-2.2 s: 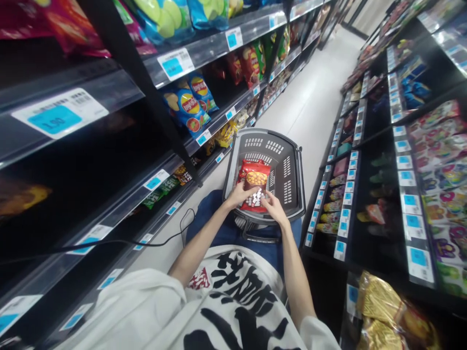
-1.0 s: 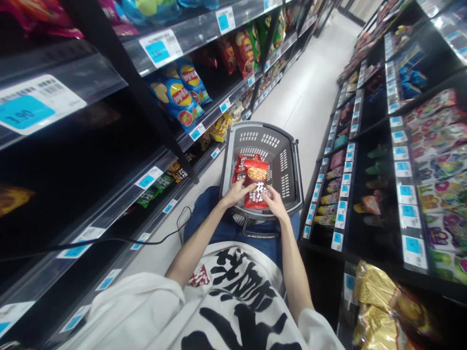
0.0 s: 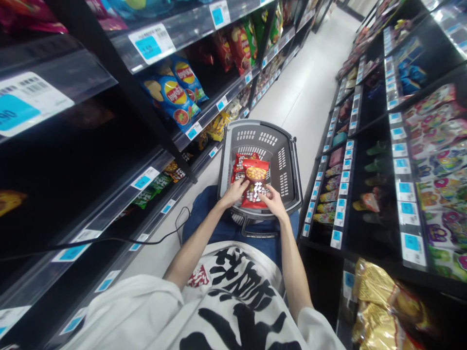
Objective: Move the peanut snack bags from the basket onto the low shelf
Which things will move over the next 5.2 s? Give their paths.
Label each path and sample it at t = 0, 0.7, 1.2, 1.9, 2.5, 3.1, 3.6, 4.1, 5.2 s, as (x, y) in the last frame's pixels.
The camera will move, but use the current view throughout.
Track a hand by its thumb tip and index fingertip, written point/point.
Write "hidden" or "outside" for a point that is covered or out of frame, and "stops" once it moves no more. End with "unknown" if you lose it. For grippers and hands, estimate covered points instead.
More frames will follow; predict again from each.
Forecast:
red peanut snack bag: (255, 185) (257, 182) (256, 184) (261, 187) (269, 190) (270, 184) stops
left hand: (251, 181)/(250, 182) (245, 185)/(246, 181) (253, 187)/(250, 179) (260, 205)/(255, 178) (259, 212)/(260, 190) (260, 204)/(261, 193) stops
right hand: (258, 194)/(260, 187) (252, 204)/(258, 189) (255, 207)/(254, 189) (262, 199)/(265, 189) (266, 196)/(270, 187) (259, 201)/(264, 189) stops

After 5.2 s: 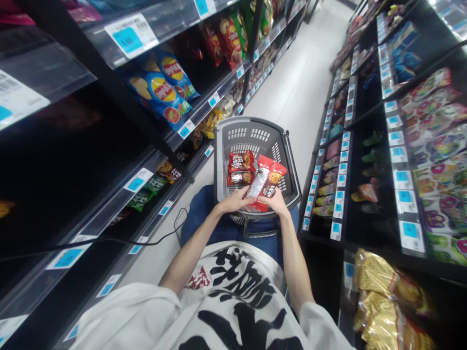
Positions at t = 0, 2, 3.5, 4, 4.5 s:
red peanut snack bag: (266, 181) (210, 208) hidden hidden hidden
left hand: (258, 202)/(259, 191) (205, 210)/(196, 199) unknown
right hand: (257, 198)/(262, 187) (210, 206)/(191, 217) (203, 212)/(192, 215) (206, 214)/(195, 215) (203, 216)/(194, 216)

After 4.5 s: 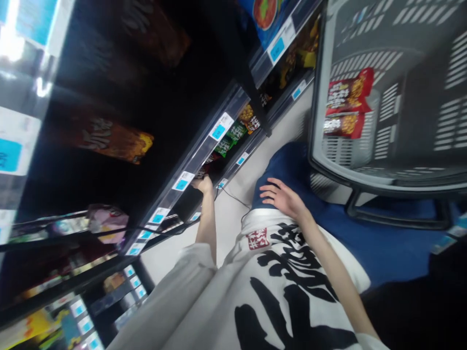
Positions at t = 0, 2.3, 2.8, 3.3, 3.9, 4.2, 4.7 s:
red peanut snack bag: hidden (393, 130) (426, 137) (412, 149) (407, 148) (424, 147) (431, 147)
right hand: (278, 184)/(268, 180) (413, 136)/(419, 135) outside outside (422, 146)/(416, 132) outside/(423, 135) outside/(428, 134)

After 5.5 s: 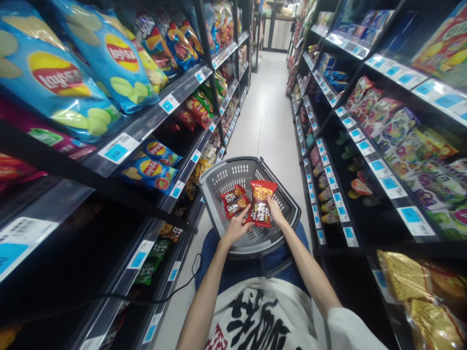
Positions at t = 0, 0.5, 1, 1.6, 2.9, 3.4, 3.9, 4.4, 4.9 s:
red peanut snack bag: (261, 203) (261, 204) (261, 204) (260, 205) (256, 210) (256, 210) (256, 210) (255, 214) (254, 218)
left hand: (252, 223)/(247, 205) (252, 223)/(247, 205) (252, 223)/(247, 205) (253, 225)/(247, 206) (246, 214)/(244, 205) stops
right hand: (267, 195)/(259, 199) (267, 195)/(259, 198) (267, 195)/(259, 199) (264, 197)/(259, 200) (259, 202)/(256, 207) (259, 202)/(256, 207) (259, 202)/(256, 207) (256, 207)/(256, 212) (256, 210)/(254, 213)

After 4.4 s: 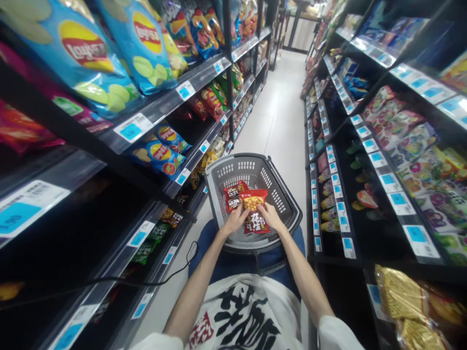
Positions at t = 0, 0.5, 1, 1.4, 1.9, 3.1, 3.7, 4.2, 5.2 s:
red peanut snack bag: (255, 211) (254, 215) (247, 212) (262, 208) (267, 210) (264, 207) (264, 206) (255, 214) (252, 222)
left hand: (248, 209)/(247, 201) (250, 210)/(248, 200) (246, 208)/(236, 202) (248, 214)/(250, 206) (257, 225)/(256, 214) (257, 225)/(253, 211) (257, 229)/(253, 210) (250, 212)/(249, 209) (235, 204)/(233, 217)
right hand: (258, 204)/(257, 209) (257, 207)/(255, 210) (253, 214)/(255, 206) (258, 211)/(255, 203) (270, 204)/(260, 206) unknown

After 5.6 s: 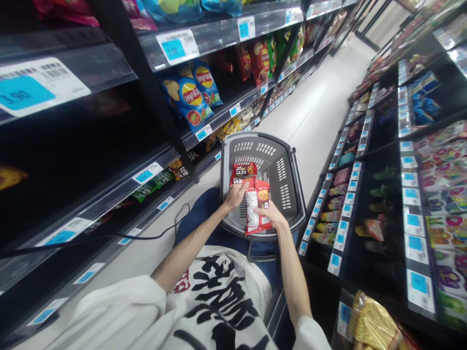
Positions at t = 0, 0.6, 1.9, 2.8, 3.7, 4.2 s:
red peanut snack bag: (258, 206) (258, 207) (258, 207) (258, 207) (250, 196) (261, 199)
left hand: (249, 182)/(240, 194) (249, 182)/(241, 194) (249, 183)/(241, 194) (249, 183)/(242, 195) (248, 181)/(243, 197) (258, 197)/(264, 192)
right hand: (254, 212)/(253, 200) (254, 212)/(253, 202) (254, 212)/(254, 202) (254, 213)/(254, 202) (247, 210)/(260, 188) (258, 203)/(268, 186)

